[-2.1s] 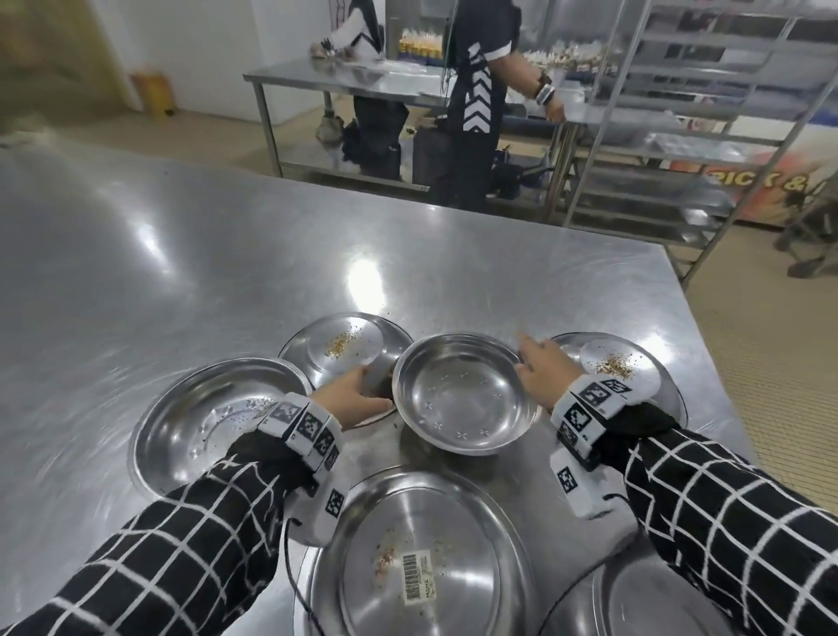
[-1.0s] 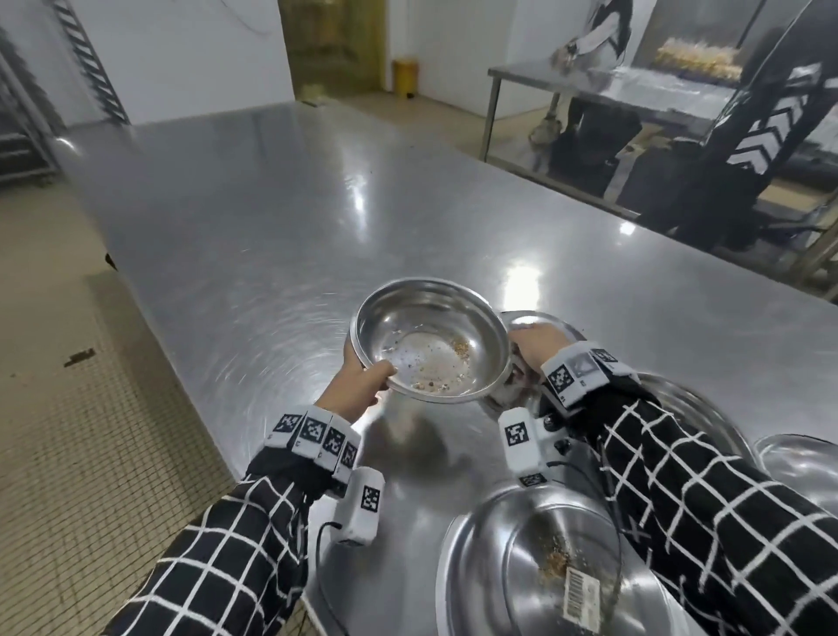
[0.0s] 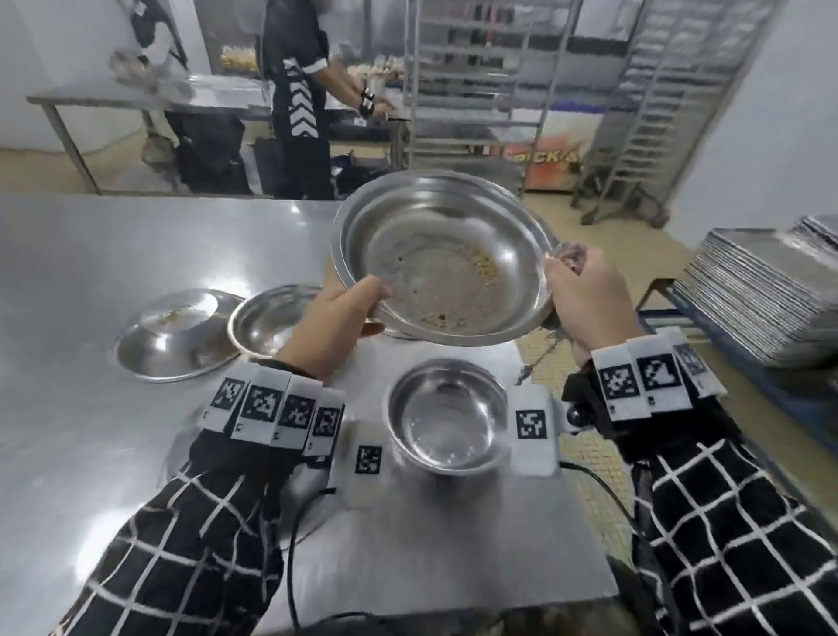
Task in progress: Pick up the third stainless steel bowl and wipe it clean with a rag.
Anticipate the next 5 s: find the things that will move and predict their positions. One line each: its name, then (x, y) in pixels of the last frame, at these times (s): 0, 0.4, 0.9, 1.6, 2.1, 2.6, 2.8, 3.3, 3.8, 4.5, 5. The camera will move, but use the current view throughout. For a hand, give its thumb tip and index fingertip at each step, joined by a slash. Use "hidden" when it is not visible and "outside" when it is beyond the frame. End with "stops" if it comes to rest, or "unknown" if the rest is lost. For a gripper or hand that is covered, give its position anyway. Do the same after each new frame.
stainless steel bowl: (445, 258) (817, 463) outside outside outside outside outside outside outside outside outside
grey-brown rag: (570, 258) outside outside (837, 430) outside outside outside outside outside (825, 475) outside
left hand: (395, 285)/(396, 302) (725, 408)/(718, 419) (819, 415)/(804, 404) outside/(828, 394) outside outside outside outside outside outside outside
right hand: (549, 255)/(553, 257) outside outside outside/(834, 422) outside outside/(817, 471) outside outside outside outside/(809, 465) (823, 470)/(828, 425)

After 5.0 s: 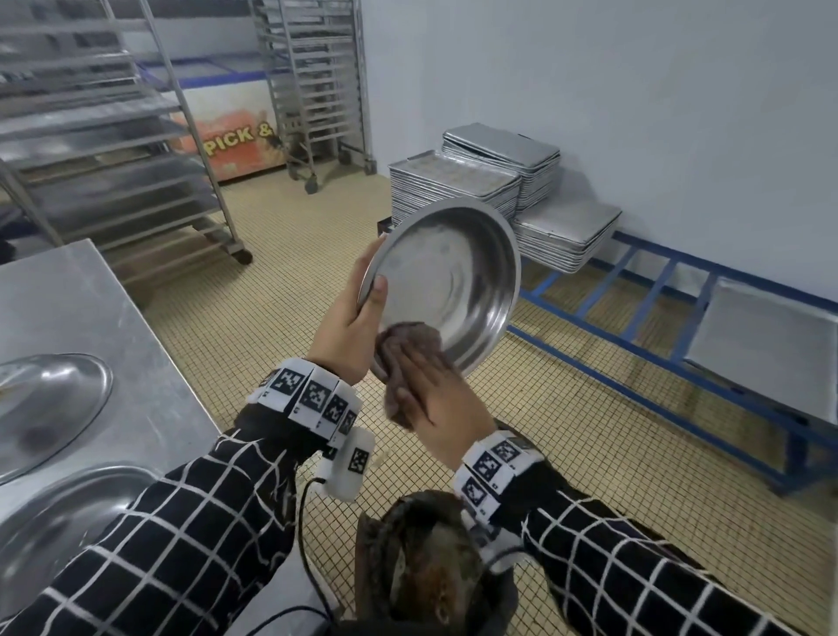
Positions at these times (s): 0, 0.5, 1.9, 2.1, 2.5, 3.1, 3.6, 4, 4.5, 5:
stainless steel bowl: (440, 288) (433, 288) (393, 327) (414, 318) (418, 315) (437, 367) (437, 314) (408, 337) (415, 341) (423, 355)
grey-brown rag: (405, 359) (438, 347) (475, 353) (381, 386) (397, 379) (511, 308) (519, 348) (489, 362) (425, 381) (462, 339)
left hand: (384, 272)/(388, 238) (380, 269)/(383, 243) (346, 326)/(334, 296) (356, 311)/(349, 288) (362, 299)/(365, 277) (375, 321)/(391, 322) (411, 358)/(382, 308) (365, 331)/(351, 300) (367, 299)/(370, 285) (363, 308)/(379, 300)
right hand: (396, 389)/(392, 344) (430, 371)/(429, 337) (462, 353)/(459, 352) (380, 414)/(375, 382) (393, 411)/(383, 377) (485, 338)/(504, 301) (507, 339)/(504, 349) (483, 355)/(479, 360) (420, 414)/(404, 391) (462, 377)/(458, 349)

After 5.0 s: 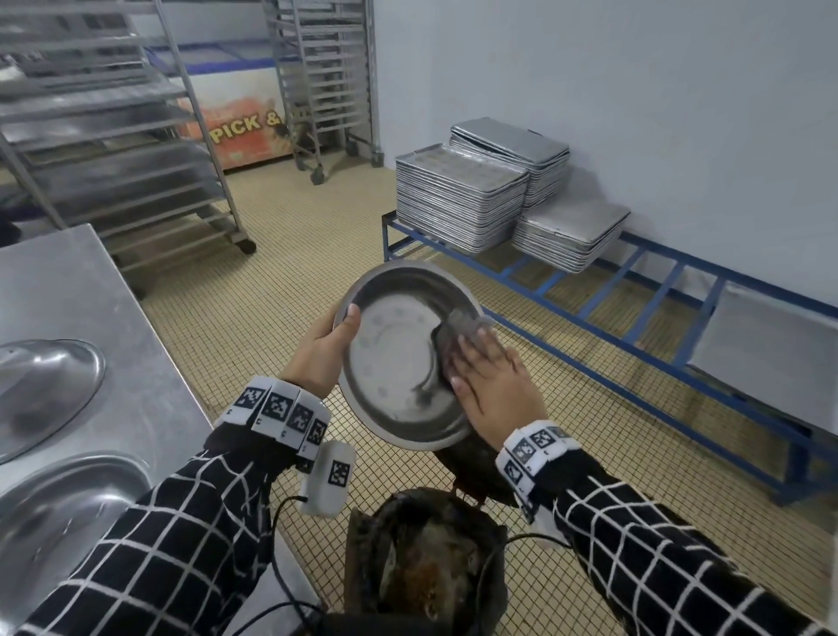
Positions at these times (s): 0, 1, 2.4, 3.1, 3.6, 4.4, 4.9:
stainless steel bowl: (415, 354) (406, 288) (437, 383) (467, 338) (453, 320) (449, 310) (442, 310)
grey-brown rag: (457, 338) (498, 334) (486, 320) (560, 310) (548, 335) (539, 326) (531, 339)
left hand: (355, 303)/(372, 295) (364, 317)/(353, 283) (375, 336)/(393, 338) (407, 309)/(411, 301) (397, 320)/(395, 313) (402, 309)/(375, 298) (395, 318)/(382, 312)
right hand: (455, 377)/(453, 348) (486, 328)/(481, 333) (484, 352)/(493, 311) (544, 303)/(539, 315) (536, 328)/(528, 338) (526, 317)/(525, 321) (522, 328)/(523, 328)

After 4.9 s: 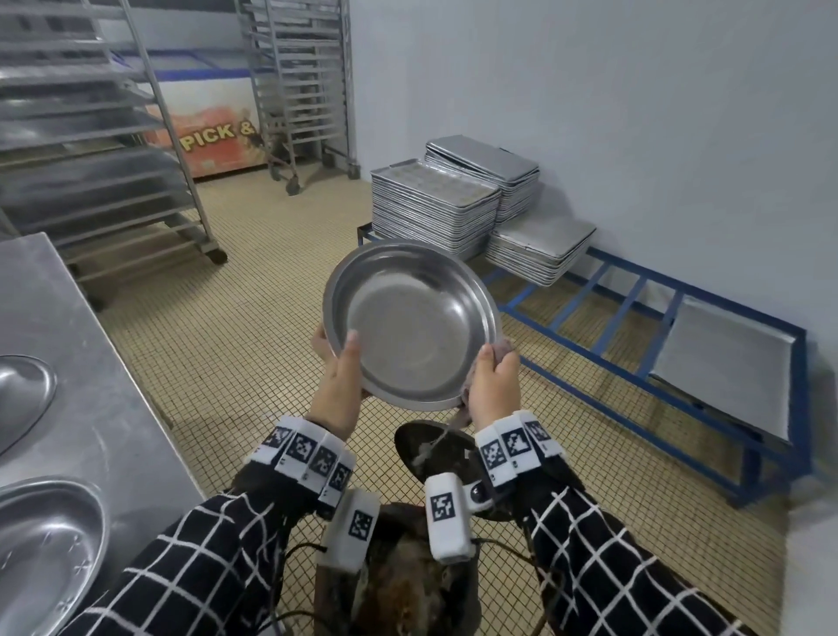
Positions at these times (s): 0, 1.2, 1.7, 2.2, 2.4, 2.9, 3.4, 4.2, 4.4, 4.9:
stainless steel bowl: (411, 325) (409, 347) (375, 323) (367, 331) (393, 369) (401, 365) (395, 347) (402, 339) (408, 340) (394, 384)
grey-brown rag: (498, 354) (500, 305) (474, 351) (406, 382) (457, 322) (451, 367) (460, 326) (417, 331) (423, 278) (420, 311)
left hand: (364, 334)/(351, 327) (346, 321)/(345, 319) (309, 312)/(303, 291) (306, 312)/(277, 286) (338, 316)/(345, 324) (339, 313)/(361, 329) (328, 306)/(351, 316) (341, 306)/(363, 316) (350, 303)/(375, 313) (364, 319)/(375, 346)
right hand: (489, 343)/(490, 343) (487, 304)/(484, 303) (467, 345)/(458, 346) (405, 384)/(403, 378) (453, 328)/(450, 327) (440, 368)/(459, 335) (449, 351)/(466, 311) (400, 364)/(416, 314) (437, 297)/(440, 263) (419, 324)/(418, 315)

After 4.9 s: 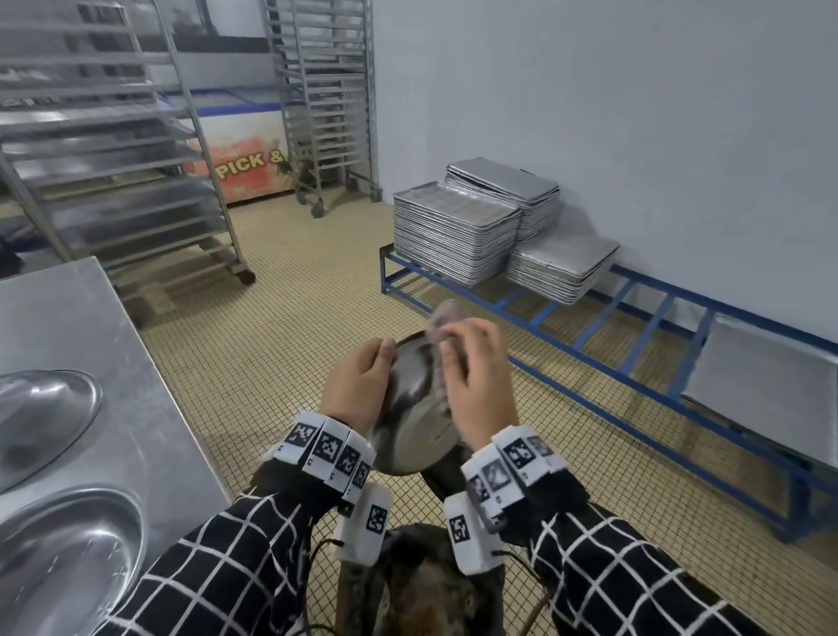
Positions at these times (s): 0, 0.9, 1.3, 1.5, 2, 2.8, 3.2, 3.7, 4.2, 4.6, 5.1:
stainless steel bowl: (419, 400) (438, 391) (447, 409) (454, 415) (443, 418) (436, 379) (428, 396) (431, 392) (430, 376) (438, 384) (444, 411)
grey-brown rag: (445, 328) (502, 352) (523, 381) (514, 363) (442, 355) (496, 339) (499, 358) (448, 322) (478, 354) (505, 349) (511, 372)
left hand: (391, 336)/(400, 362) (407, 332)/(401, 364) (386, 362)/(392, 381) (403, 367)/(408, 373) (405, 353)/(415, 380) (378, 335)/(396, 362) (362, 360)/(371, 367) (399, 330)/(409, 362) (390, 327)/(406, 352) (398, 331)/(406, 358) (388, 364)/(396, 362)
right hand: (444, 341)/(443, 332) (509, 355)/(501, 336) (534, 363)/(516, 375) (515, 352)/(504, 362) (434, 389)/(432, 367) (507, 339)/(504, 329) (505, 333)/(487, 356) (444, 336)/(446, 324) (472, 371)/(490, 331) (514, 347)/(515, 329) (505, 349)/(493, 357)

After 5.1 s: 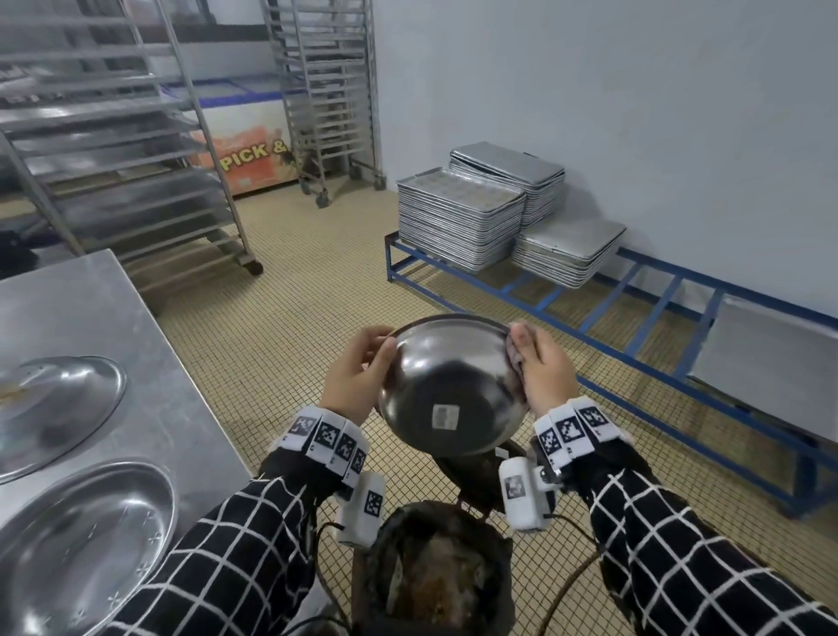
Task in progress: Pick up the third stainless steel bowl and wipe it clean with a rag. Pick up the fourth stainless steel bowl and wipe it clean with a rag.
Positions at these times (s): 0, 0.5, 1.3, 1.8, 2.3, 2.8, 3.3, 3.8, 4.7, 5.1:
stainless steel bowl: (452, 384) (440, 368) (478, 342) (468, 358) (444, 361) (426, 361) (438, 361) (385, 352) outside hidden
grey-brown rag: (516, 346) (482, 291) (550, 315) (539, 324) (458, 291) (465, 305) (501, 400) (458, 446) outside outside
left hand: (399, 340)/(406, 339) (408, 312)/(420, 342) (428, 295)/(441, 322) (405, 312)/(417, 319) (400, 309)/(416, 331) (398, 313)/(408, 338) (380, 329)/(386, 342) (301, 364)/(305, 325) unknown
right hand: (509, 324)/(499, 334) (463, 334)/(469, 306) (562, 312)/(554, 293) (539, 299)/(523, 316) (438, 346)/(444, 308) (446, 345)/(454, 308) (511, 333)/(478, 343) (455, 382)/(452, 378) outside outside

